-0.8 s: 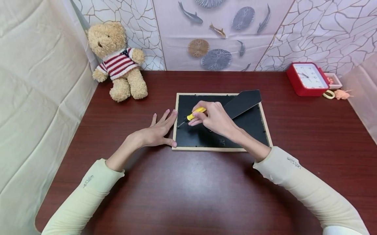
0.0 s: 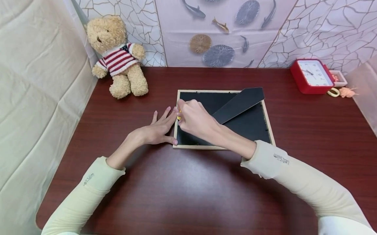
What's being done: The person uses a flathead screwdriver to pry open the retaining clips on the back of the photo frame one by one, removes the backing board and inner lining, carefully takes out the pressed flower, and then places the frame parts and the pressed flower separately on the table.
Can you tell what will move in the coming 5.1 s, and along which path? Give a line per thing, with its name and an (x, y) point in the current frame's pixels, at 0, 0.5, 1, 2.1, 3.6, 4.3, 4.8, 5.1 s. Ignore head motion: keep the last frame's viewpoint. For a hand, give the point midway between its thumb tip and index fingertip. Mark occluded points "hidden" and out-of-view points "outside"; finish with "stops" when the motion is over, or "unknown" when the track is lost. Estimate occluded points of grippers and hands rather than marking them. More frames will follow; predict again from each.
yellow-handled flathead screwdriver: (179, 118) (174, 118) (211, 101) (282, 105) (289, 150) (253, 106) (217, 92) (212, 94)
left hand: (182, 126) (183, 127) (182, 130) (180, 135) (193, 105) (198, 103) stops
right hand: (186, 115) (182, 116) (221, 97) (263, 93) (272, 157) (254, 95) (227, 90) (223, 92)

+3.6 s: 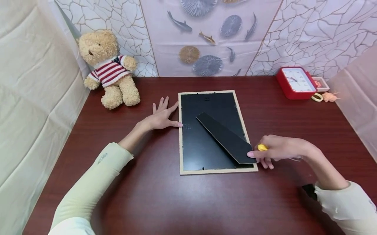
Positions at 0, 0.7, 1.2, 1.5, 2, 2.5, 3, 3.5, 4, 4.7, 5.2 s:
yellow-handled flathead screwdriver: (276, 153) (238, 112) (206, 99) (202, 101) (202, 101) (200, 100) (197, 99) (201, 100) (194, 98) (196, 98) (189, 98)
right hand: (260, 161) (238, 101) (215, 97) (211, 99) (212, 99) (208, 96) (204, 96) (209, 99) (199, 97) (201, 98) (194, 97)

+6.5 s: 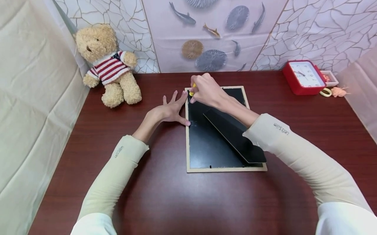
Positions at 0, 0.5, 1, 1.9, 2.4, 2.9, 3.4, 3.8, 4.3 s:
yellow-handled flathead screwdriver: (191, 94) (187, 95) (203, 91) (214, 135) (208, 137) (198, 135) (191, 133) (187, 130) (204, 134)
left hand: (192, 108) (193, 107) (193, 109) (193, 139) (193, 139) (194, 138) (194, 138) (195, 141) (194, 137)
right hand: (196, 93) (194, 92) (210, 92) (224, 134) (217, 137) (203, 134) (195, 133) (190, 132) (210, 134)

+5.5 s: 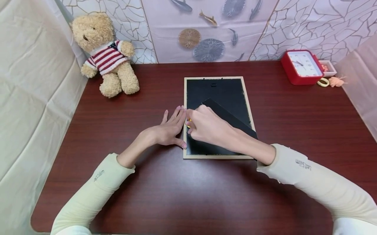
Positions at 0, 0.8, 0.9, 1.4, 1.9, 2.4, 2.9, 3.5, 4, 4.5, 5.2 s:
yellow-handled flathead screwdriver: (189, 125) (209, 102) (227, 98) (269, 90) (252, 85) (272, 102) (283, 124) (294, 133) (230, 116) (193, 113) (190, 118)
left hand: (191, 128) (190, 134) (190, 139) (192, 146) (184, 140) (165, 117) (179, 112) (186, 109) (186, 112) (183, 113) (184, 117)
right hand: (198, 125) (218, 103) (233, 97) (251, 73) (247, 84) (268, 104) (273, 129) (276, 137) (227, 110) (202, 108) (198, 113)

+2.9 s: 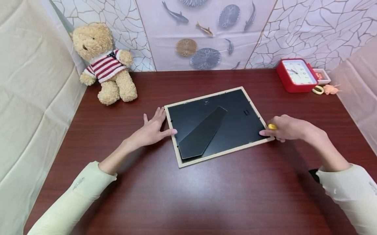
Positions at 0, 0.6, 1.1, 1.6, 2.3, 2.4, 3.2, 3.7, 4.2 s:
yellow-handled flathead screwdriver: (279, 130) (289, 139) (225, 123) (190, 120) (187, 125) (186, 125) (193, 131) (187, 128) (186, 131)
left hand: (176, 119) (183, 115) (184, 118) (180, 120) (181, 124) stops
right hand: (270, 136) (272, 144) (222, 117) (198, 115) (195, 120) (194, 121) (203, 132) (194, 128) (190, 133)

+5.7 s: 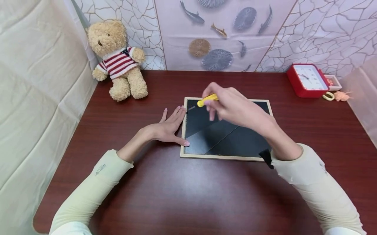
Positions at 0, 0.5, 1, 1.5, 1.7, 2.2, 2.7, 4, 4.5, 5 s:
yellow-handled flathead screwdriver: (201, 103) (209, 105) (204, 106) (202, 106) (197, 106) (189, 106) (186, 105) hidden hidden (328, 129)
left hand: (191, 124) (191, 114) (191, 113) unknown
right hand: (207, 105) (215, 105) (211, 107) (209, 104) (201, 105) (196, 106) (192, 104) unknown

